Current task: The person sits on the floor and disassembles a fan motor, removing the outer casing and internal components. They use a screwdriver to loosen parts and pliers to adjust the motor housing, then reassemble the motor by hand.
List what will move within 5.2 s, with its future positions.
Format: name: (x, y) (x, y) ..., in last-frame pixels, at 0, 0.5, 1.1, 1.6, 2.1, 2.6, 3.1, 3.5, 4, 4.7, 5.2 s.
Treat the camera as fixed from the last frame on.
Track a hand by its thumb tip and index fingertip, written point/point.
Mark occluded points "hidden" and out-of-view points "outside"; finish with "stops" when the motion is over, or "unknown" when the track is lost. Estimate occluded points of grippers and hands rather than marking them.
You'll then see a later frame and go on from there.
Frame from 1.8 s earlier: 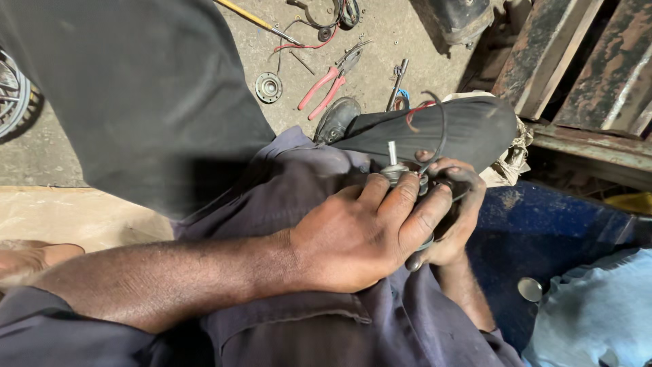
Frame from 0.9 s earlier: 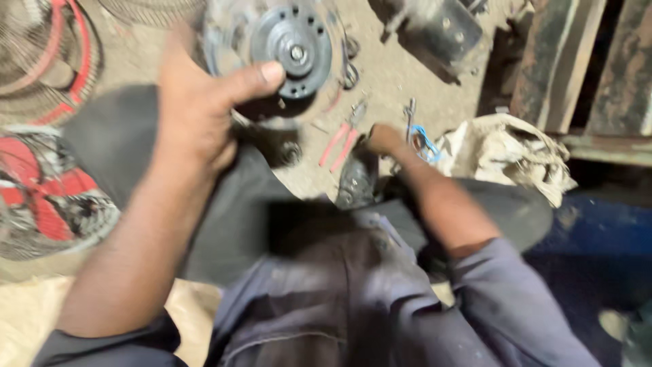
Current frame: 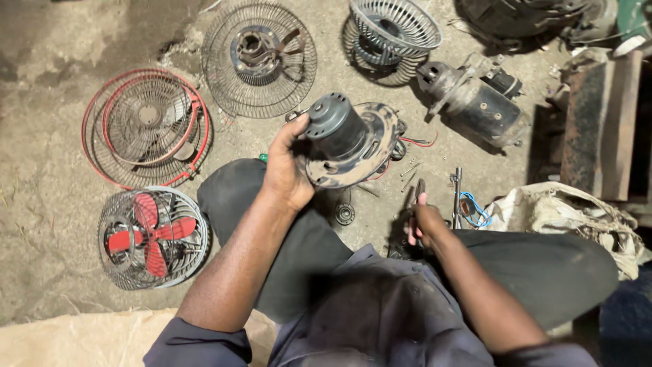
black fan motor with round flange: (343, 138) (383, 208) (381, 230) (373, 227) (385, 241) (381, 239) (350, 207) (377, 229) (390, 214) (391, 204) (386, 186)
red-handled pliers: (417, 209) (489, 263) (440, 279) (458, 252) (477, 219) (464, 183) (406, 198) hidden hidden (351, 237) (351, 237)
left hand: (303, 119)/(324, 114) (381, 228)/(359, 167) (381, 249)/(362, 187) (355, 214)/(360, 191) (366, 211)/(375, 214) (360, 223)/(369, 202) (315, 185)/(329, 183) (362, 192)/(373, 198) (396, 248)/(355, 175) (380, 236)/(384, 219) (382, 169)/(361, 170)
right hand: (413, 205)/(410, 216) (499, 283)/(483, 236) (462, 293)/(456, 249) (474, 277)/(474, 239) (480, 252)/(476, 209) (461, 210)/(468, 184) (400, 196)/(411, 188) (405, 233)/(395, 176) (407, 229)/(406, 190) (417, 176)/(396, 183) (405, 158)/(390, 164)

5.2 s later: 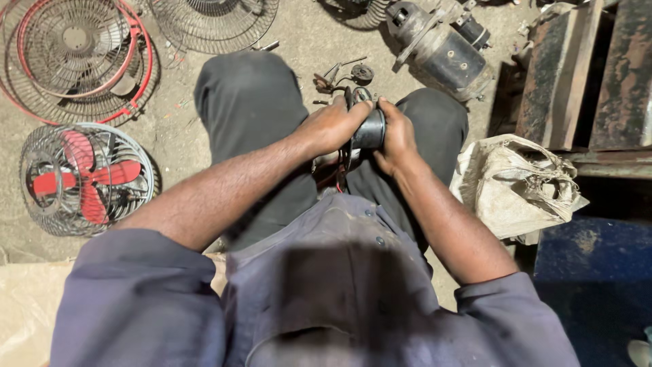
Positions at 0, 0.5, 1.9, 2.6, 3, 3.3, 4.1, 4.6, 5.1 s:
black fan motor with round flange: (364, 128) (371, 131) (363, 137) (363, 145) (374, 180) (371, 185) (373, 185) (371, 183) (380, 190)
left hand: (362, 106)/(338, 112) (359, 135)/(364, 139) (343, 154)/(340, 119) (350, 176)/(340, 126) (356, 214)/(357, 192) (355, 218)/(356, 198) (353, 217)/(349, 188) (353, 212)/(343, 169) (382, 214)/(361, 146)
right hand: (383, 99)/(368, 106) (391, 99)/(372, 108) (353, 151)/(363, 126) (374, 172)/(382, 115) (390, 208)/(389, 153) (387, 211)/(386, 162) (391, 211)/(387, 161) (390, 210)/(390, 159) (420, 143)/(413, 97)

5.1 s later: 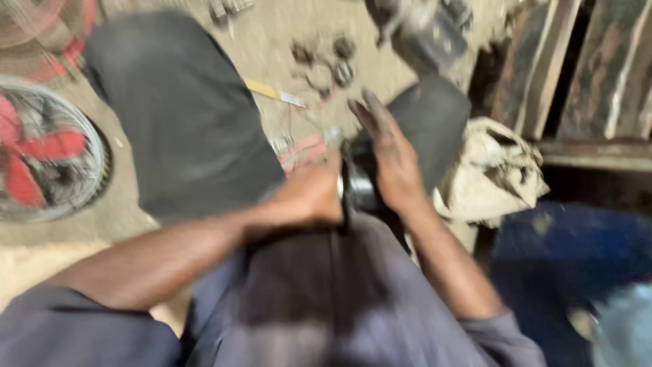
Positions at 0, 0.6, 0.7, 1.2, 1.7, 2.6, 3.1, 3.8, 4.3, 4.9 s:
black fan motor with round flange: (359, 186) (342, 144) (322, 104) (302, 56) (294, 44) (317, 63) (321, 61) (330, 60) (335, 63) (335, 60)
red-handled pliers: (308, 152) (308, 152) (308, 152) (308, 152) (350, 137) (489, 149) (414, 124) (404, 94) (423, 80) (327, 163)
left hand: (360, 210)/(337, 138) (356, 164)/(356, 142) (332, 135)/(328, 124) (305, 72)/(305, 58) (298, 74)/(301, 72) (325, 97)/(321, 52) (332, 98)/(320, 54) (328, 88)/(299, 31) (325, 91)/(302, 45) (322, 89)/(300, 42)
right hand: (403, 138)/(393, 88) (408, 106)/(406, 106) (368, 124)/(373, 125) (304, 140)/(304, 158) (352, 127)/(347, 131) (446, 137)/(447, 88) (397, 127)/(398, 71) (417, 137)/(439, 66) (415, 123)/(444, 60) (320, 171)/(329, 161)

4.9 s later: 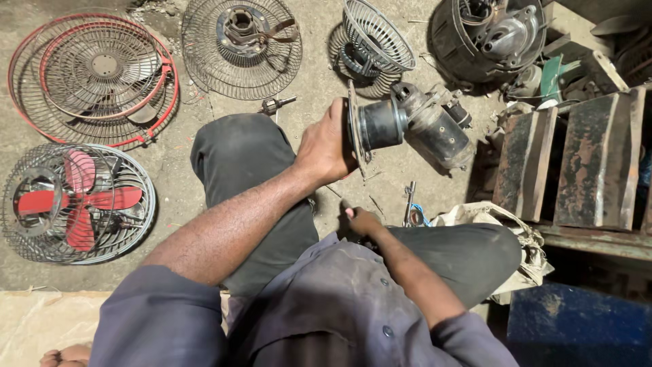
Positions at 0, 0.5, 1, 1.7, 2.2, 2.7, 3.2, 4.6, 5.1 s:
black fan motor with round flange: (373, 126) (384, 165) (377, 172) (372, 168) (376, 174) (374, 166) (379, 166) (400, 170) (400, 170)
red-handled pliers: (349, 212) hidden hidden (335, 212) hidden hidden hidden hidden hidden
left hand: (360, 148)/(345, 111) (357, 174)/(368, 145) (354, 180)/(362, 152) (361, 184)/(350, 149) (352, 200)/(361, 168) (373, 191)/(363, 144) (371, 188)/(365, 148) (391, 178)/(411, 160) (390, 179)/(390, 166)
right hand: (341, 219)/(350, 211) (409, 135)/(383, 145) (390, 147)/(378, 159) (389, 141)/(372, 145) (387, 195)/(391, 150) (372, 181)/(392, 146) (399, 161)/(394, 147) (409, 172)/(400, 158) (409, 173)/(403, 161)

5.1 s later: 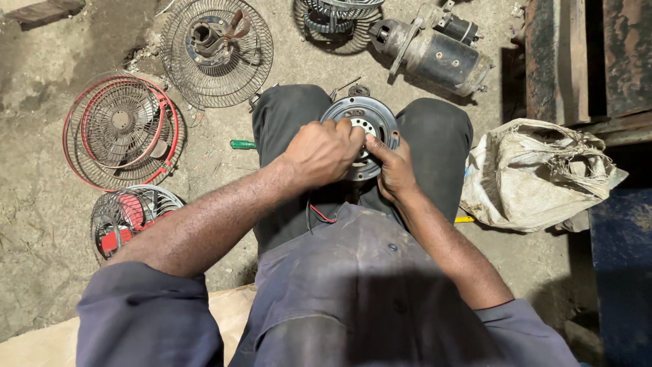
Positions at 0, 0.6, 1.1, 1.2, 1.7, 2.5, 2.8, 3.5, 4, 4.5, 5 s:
black fan motor with round flange: (361, 138) (348, 144) (332, 153) (332, 157) (338, 149) (337, 149) (337, 149) (336, 148) (336, 150) (322, 158) (315, 164)
left hand: (351, 150)/(346, 138) (330, 167)/(317, 164) (309, 184)/(303, 174) (309, 183)/(302, 174) (312, 179)/(304, 177) (315, 179)/(306, 164) (309, 166)/(308, 161) (311, 173)/(303, 157) (311, 170)/(305, 153) (305, 169)/(298, 140) (292, 167)/(300, 146)
right hand: (370, 137)/(366, 126) (340, 161)/(380, 114) (325, 181)/(358, 123) (326, 182)/(359, 125) (327, 179)/(366, 117) (326, 178)/(364, 119) (325, 177)/(362, 119) (325, 177)/(362, 118) (325, 177)/(362, 120) (347, 182)/(348, 133) (347, 189)/(322, 131)

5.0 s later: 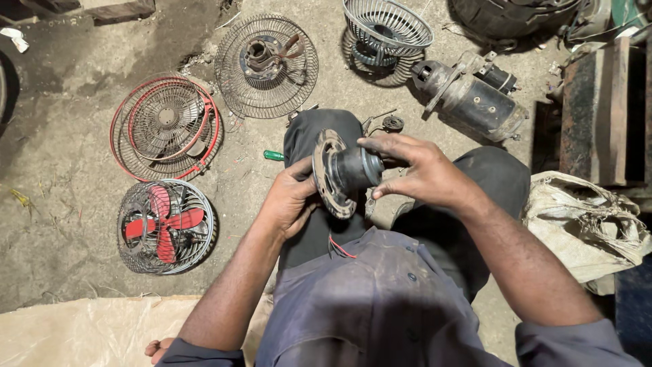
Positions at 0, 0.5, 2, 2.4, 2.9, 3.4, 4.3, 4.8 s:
black fan motor with round flange: (346, 172) (366, 180) (410, 229) (404, 231) (405, 237) (395, 235) (393, 242) (389, 243)
left hand: (324, 172)/(333, 155) (335, 174)/(343, 165) (400, 264)/(410, 189) (392, 265)/(404, 192) (391, 270)/(404, 200) (403, 265)/(398, 185) (382, 278)/(394, 200) (381, 267)/(389, 198)
right hand: (374, 201)/(359, 142) (390, 203)/(382, 144) (449, 199)/(410, 197) (442, 202)/(405, 198) (437, 206)/(405, 202) (415, 272)/(410, 203) (391, 280)/(401, 206) (383, 272)/(395, 206)

